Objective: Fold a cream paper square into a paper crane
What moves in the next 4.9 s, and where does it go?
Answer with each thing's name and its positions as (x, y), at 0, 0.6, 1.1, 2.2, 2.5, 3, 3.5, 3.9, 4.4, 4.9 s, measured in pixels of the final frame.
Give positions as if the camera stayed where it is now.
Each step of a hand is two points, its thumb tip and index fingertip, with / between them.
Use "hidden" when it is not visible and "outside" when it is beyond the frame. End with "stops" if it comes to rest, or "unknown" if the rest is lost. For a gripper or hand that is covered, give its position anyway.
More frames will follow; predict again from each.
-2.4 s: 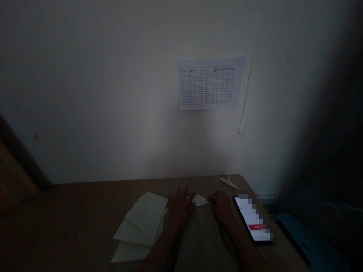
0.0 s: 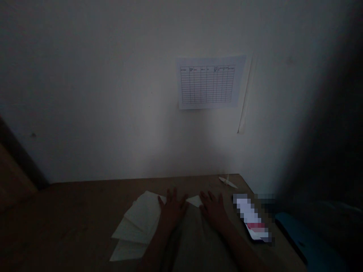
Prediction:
left hand: (187, 203)/(186, 194) (193, 208)/(196, 199) (194, 206)/(195, 203) (193, 203)/(195, 204) (194, 205)/(194, 206) (193, 205)/(194, 204) (192, 204)/(194, 204) (193, 204)/(194, 203) (193, 204)/(195, 202) (196, 203)/(196, 202)
right hand: (202, 206)/(198, 196) (204, 206)/(198, 197) (204, 203)/(199, 206) (203, 202)/(200, 203) (204, 204)/(201, 203) (203, 203)/(202, 203) (204, 203)/(202, 201) (203, 201)/(202, 198) (203, 201)/(201, 197) (202, 203)/(202, 200)

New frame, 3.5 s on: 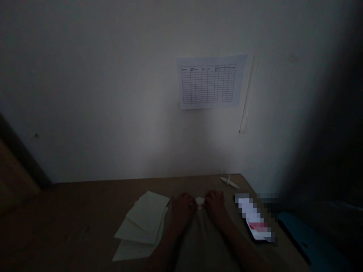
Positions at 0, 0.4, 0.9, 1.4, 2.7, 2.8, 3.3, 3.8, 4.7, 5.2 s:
left hand: (194, 204)/(196, 204) (194, 204)/(195, 203) (194, 204)/(196, 202) (197, 203)/(198, 202) (198, 203)/(197, 201) (198, 203)/(197, 201) (193, 205)/(196, 201) (189, 204)/(195, 197) (201, 213)/(197, 198) (193, 211)/(198, 203)
right hand: (205, 203)/(203, 201) (205, 201)/(204, 198) (205, 201)/(203, 197) (203, 202)/(204, 200) (204, 204)/(203, 202) (203, 204)/(203, 201) (208, 205)/(204, 200) (208, 205)/(203, 202) (211, 207)/(202, 201) (210, 207)/(202, 201)

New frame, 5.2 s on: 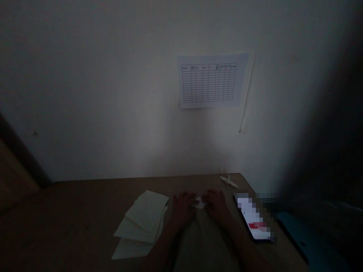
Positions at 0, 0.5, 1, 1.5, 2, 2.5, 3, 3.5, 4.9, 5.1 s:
left hand: (192, 210)/(198, 202) (197, 208)/(199, 202) (199, 204)/(198, 203) (197, 203)/(198, 203) (197, 202)/(197, 203) (197, 203)/(197, 202) (197, 203)/(197, 202) (194, 204)/(196, 201) (192, 206)/(196, 201) (191, 206)/(196, 201)
right hand: (209, 207)/(201, 200) (205, 206)/(200, 208) (205, 204)/(201, 204) (205, 202)/(203, 203) (204, 202)/(204, 203) (204, 202)/(204, 203) (204, 203)/(203, 202) (209, 204)/(204, 199) stops

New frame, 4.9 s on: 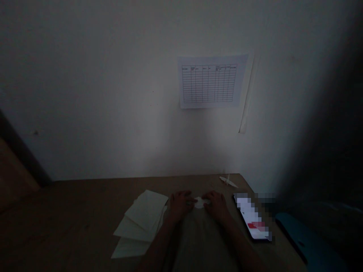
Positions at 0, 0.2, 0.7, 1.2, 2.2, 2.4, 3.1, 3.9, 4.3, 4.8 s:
right hand: (207, 205)/(203, 199) (209, 205)/(202, 199) (203, 203)/(202, 200) (205, 204)/(202, 199) (205, 204)/(200, 200) (204, 205)/(200, 200) (204, 199)/(202, 198) (205, 201)/(202, 201) (208, 207)/(204, 206) (206, 208)/(203, 208)

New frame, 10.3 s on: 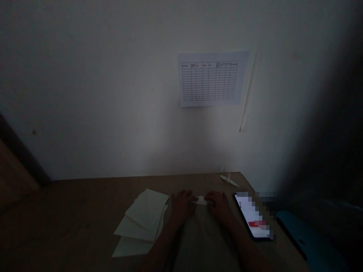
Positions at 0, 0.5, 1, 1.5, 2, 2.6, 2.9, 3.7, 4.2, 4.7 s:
left hand: (193, 205)/(197, 199) (190, 199)/(190, 194) (193, 200)/(193, 194) (195, 203)/(196, 199) (199, 205)/(198, 201) (198, 206)/(199, 205) (197, 203)/(198, 203) (195, 202)/(196, 202) (195, 202)/(196, 196) (195, 202)/(197, 198)
right hand: (211, 205)/(204, 200) (209, 205)/(203, 204) (208, 207)/(200, 202) (208, 207)/(198, 203) (207, 204)/(200, 204) (206, 201)/(201, 204) stops

